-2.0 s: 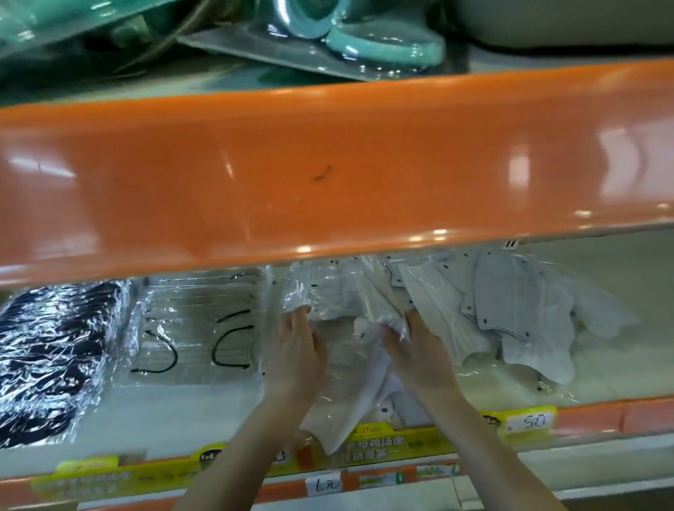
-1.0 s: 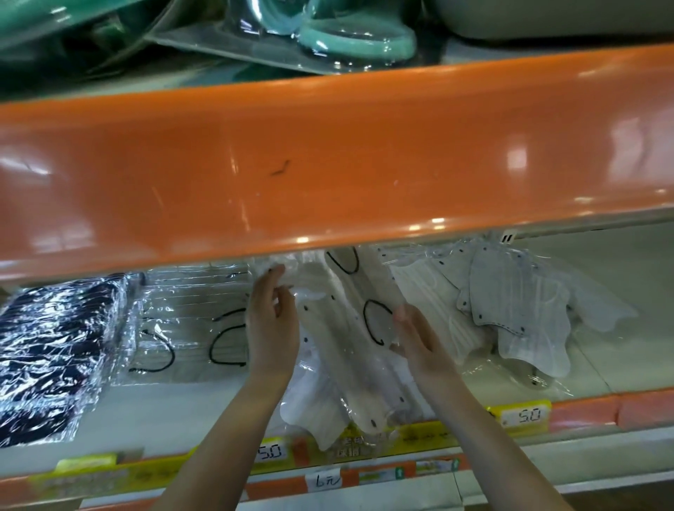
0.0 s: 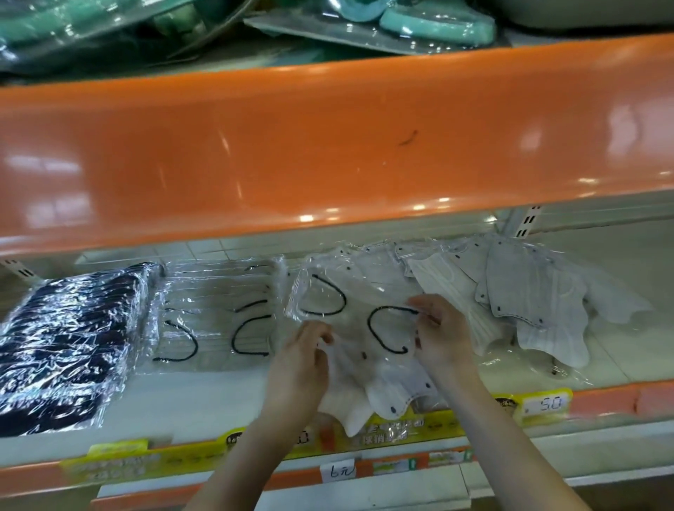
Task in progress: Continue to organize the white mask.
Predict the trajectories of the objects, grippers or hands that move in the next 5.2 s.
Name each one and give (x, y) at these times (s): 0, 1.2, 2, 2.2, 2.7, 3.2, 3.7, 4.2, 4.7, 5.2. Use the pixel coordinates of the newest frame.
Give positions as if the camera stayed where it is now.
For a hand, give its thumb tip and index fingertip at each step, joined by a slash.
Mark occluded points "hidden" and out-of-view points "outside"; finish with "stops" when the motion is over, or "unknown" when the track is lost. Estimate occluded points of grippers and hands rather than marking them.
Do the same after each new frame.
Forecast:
white wrapped mask with black loops: (356, 314) (185, 393) (196, 342) (202, 339) (201, 332) stops
white wrapped mask with black loops: hidden (343, 315) (343, 315) (343, 315) (343, 315) (343, 315) (343, 315) (339, 309) (305, 317) (222, 390)
left hand: (310, 345)/(333, 338) (215, 361)/(216, 357) (184, 369)/(196, 365) (184, 372)/(198, 367) (192, 371)/(202, 358) (220, 365)/(236, 350) (293, 373)/(308, 362) (293, 369)/(305, 347) (301, 324)/(287, 331) (249, 344)/(248, 333)
right hand: (426, 322)/(405, 302) (251, 368)/(247, 369) (255, 372)/(236, 359) (255, 379)/(241, 363) (235, 373)/(233, 354) (276, 353)/(275, 344) (342, 356)/(365, 335) (375, 335)/(369, 336) (345, 328)/(339, 330) (291, 362)/(275, 330)

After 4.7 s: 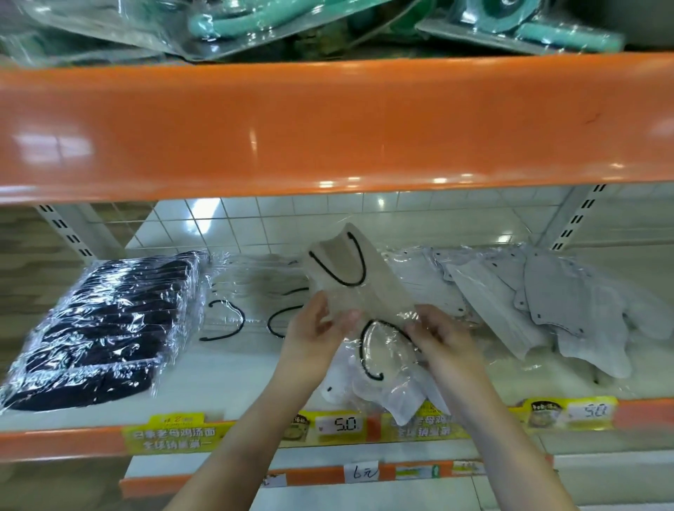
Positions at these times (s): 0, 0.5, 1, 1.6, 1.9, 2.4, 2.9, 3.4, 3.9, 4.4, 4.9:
white wrapped mask with black loops: (363, 306) (283, 369) (288, 337) (263, 342) (260, 327) stops
white wrapped mask with black loops: (418, 362) (418, 362) (418, 362) (418, 362) (418, 362) (418, 362) (418, 362) (418, 362) (406, 342) (399, 323) (371, 354)
left hand: (360, 312)/(345, 317) (306, 328)/(304, 319) (299, 356)/(296, 320) (239, 351)/(245, 348) (231, 345)/(235, 320) (236, 377)/(243, 335) (257, 362)/(255, 343) (301, 354)/(311, 341) (360, 367)/(373, 354) (359, 348)/(350, 316) (325, 316)/(326, 321)
right hand: (402, 318)/(394, 320) (351, 346)/(337, 315) (343, 330)/(335, 323) (306, 381)/(303, 372) (320, 367)/(306, 352) (277, 357)/(287, 342) (284, 374)/(290, 342) (345, 345)/(349, 340) (393, 388)/(415, 358) (421, 333)/(432, 350) (387, 336)/(407, 347)

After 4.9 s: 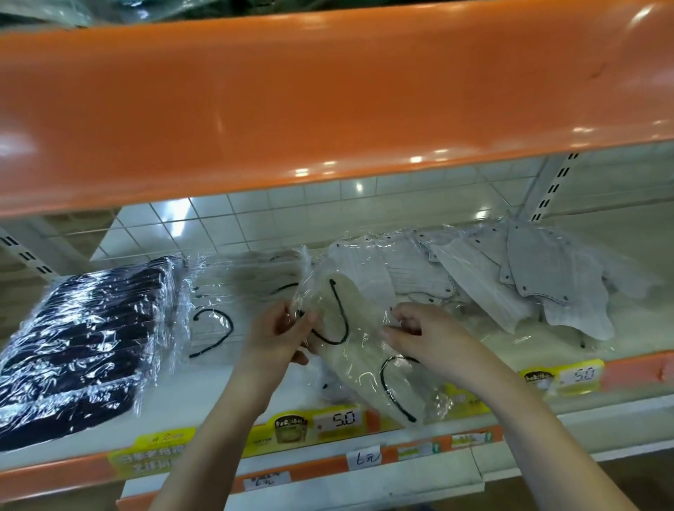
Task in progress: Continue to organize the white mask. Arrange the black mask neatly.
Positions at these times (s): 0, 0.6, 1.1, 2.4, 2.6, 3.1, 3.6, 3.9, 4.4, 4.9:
white wrapped mask with black loops: (363, 348) (267, 330) (245, 332) (240, 334) (240, 334) (240, 334) (240, 334) (240, 334) (240, 334) hidden
white wrapped mask with black loops: (363, 272) (363, 272) (363, 272) (363, 272) (363, 272) (363, 272) (372, 276) (367, 286) (334, 316) (254, 327)
left hand: (312, 313)/(314, 317) (222, 351)/(220, 349) (190, 361)/(184, 325) (291, 352)/(294, 345) (326, 355)/(333, 349) (367, 328)/(368, 309) (372, 303)/(383, 292) (345, 307)/(341, 275) (296, 318)/(312, 290) (231, 342)/(244, 321)
right hand: (377, 326)/(399, 335) (306, 370)/(306, 336) (279, 347)/(279, 337) (337, 371)/(343, 329) (358, 380)/(371, 322) (383, 354)/(398, 298) (397, 325)/(393, 305) (409, 292)/(406, 301) (376, 315)/(380, 325) (286, 384)/(268, 350)

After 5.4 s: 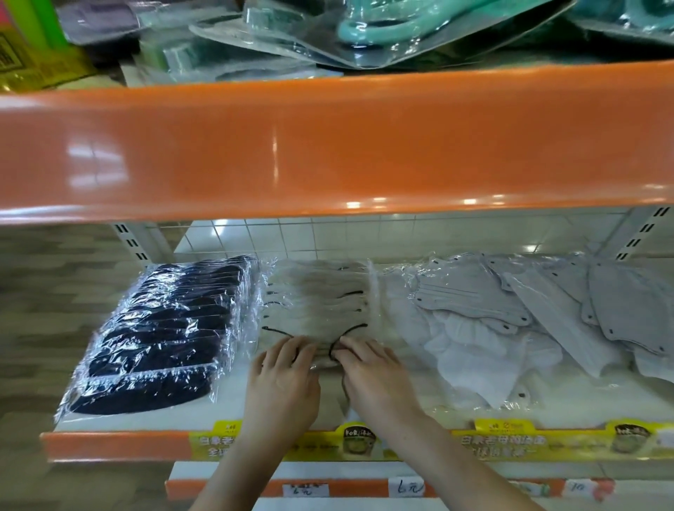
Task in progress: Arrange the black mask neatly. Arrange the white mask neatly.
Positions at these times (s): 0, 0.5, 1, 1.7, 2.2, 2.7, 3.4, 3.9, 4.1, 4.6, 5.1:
white wrapped mask with black loops: (471, 295) (471, 295) (471, 295) (446, 299) (462, 294) (443, 326) (446, 305) (439, 316) stops
black wrapped mask: hidden hidden hidden hidden (437, 261) (437, 314) (367, 320) (289, 320) (259, 337) (195, 359) (158, 391)
left hand: (308, 373)/(312, 352) (320, 360)/(308, 351) (372, 345)/(372, 338) (425, 325)/(432, 297) (408, 272)/(414, 286) (402, 306)/(396, 319) (317, 301)/(330, 308) (227, 320)/(251, 318) (205, 341)/(197, 331) (140, 380)/(155, 372) (104, 416)/(114, 405)
right hand: (350, 399)/(337, 369) (335, 370)/(329, 361) (431, 318)/(419, 305) (476, 321)/(462, 305) (520, 289)/(519, 288) (504, 307)/(506, 311) (517, 313)/(518, 307) (345, 361)/(342, 336) (332, 335)/(334, 338) (223, 353)/(217, 345) (195, 389)/(173, 385)

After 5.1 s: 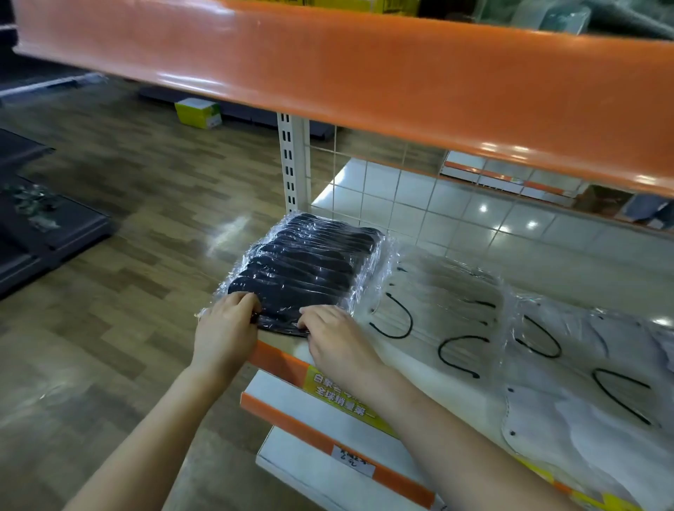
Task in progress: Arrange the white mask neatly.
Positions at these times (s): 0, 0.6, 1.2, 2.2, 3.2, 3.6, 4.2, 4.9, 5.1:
white wrapped mask with black loops: (581, 363) (581, 363) (581, 363) (589, 369) (570, 383) (479, 345) (435, 340) (437, 333) (437, 333)
black wrapped mask: (279, 319) (288, 306) (285, 320) stops
left hand: (243, 322)/(251, 316) (254, 313)/(273, 298) (346, 305)/(360, 301) (522, 408)/(541, 399) (553, 394)/(553, 385) (440, 337)/(453, 333) (415, 360)/(414, 342) (465, 352)/(469, 334) (526, 376)/(535, 358)
right hand: (319, 332)/(300, 321) (309, 328)/(307, 307) (371, 325)/(363, 314) (575, 427)/(601, 397) (610, 422)/(588, 396) (538, 380)/(518, 358) (446, 374)/(451, 360) (522, 374)/(506, 363) (593, 397)/(583, 378)

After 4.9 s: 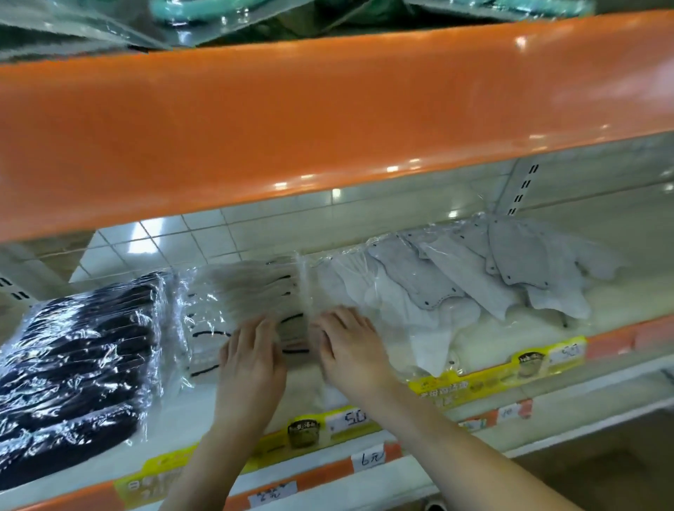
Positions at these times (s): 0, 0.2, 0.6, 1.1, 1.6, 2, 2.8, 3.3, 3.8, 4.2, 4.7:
black wrapped mask: (413, 272) (413, 272) (413, 272) (425, 262) (457, 273) (421, 298) (242, 351) (65, 409) (39, 459) (44, 455) (13, 468)
left hand: (273, 345)/(274, 325) (326, 333)/(328, 312) (408, 328)/(408, 312) (412, 325)/(407, 314) (433, 292)/(424, 287) (352, 292)/(340, 284) (206, 359)/(217, 347) (50, 418)/(68, 395) outside/(40, 452) (13, 481)/(50, 447) (155, 406)/(163, 403)
right hand: (323, 333)/(314, 330) (379, 314)/(370, 302) (408, 308)/(439, 270) (451, 285)/(447, 281) (466, 296)/(463, 277) (460, 313)/(465, 310) (247, 375)/(266, 326) (139, 408)/(117, 405) (101, 450)/(100, 450) (87, 454)/(97, 449) (196, 377)/(192, 373)

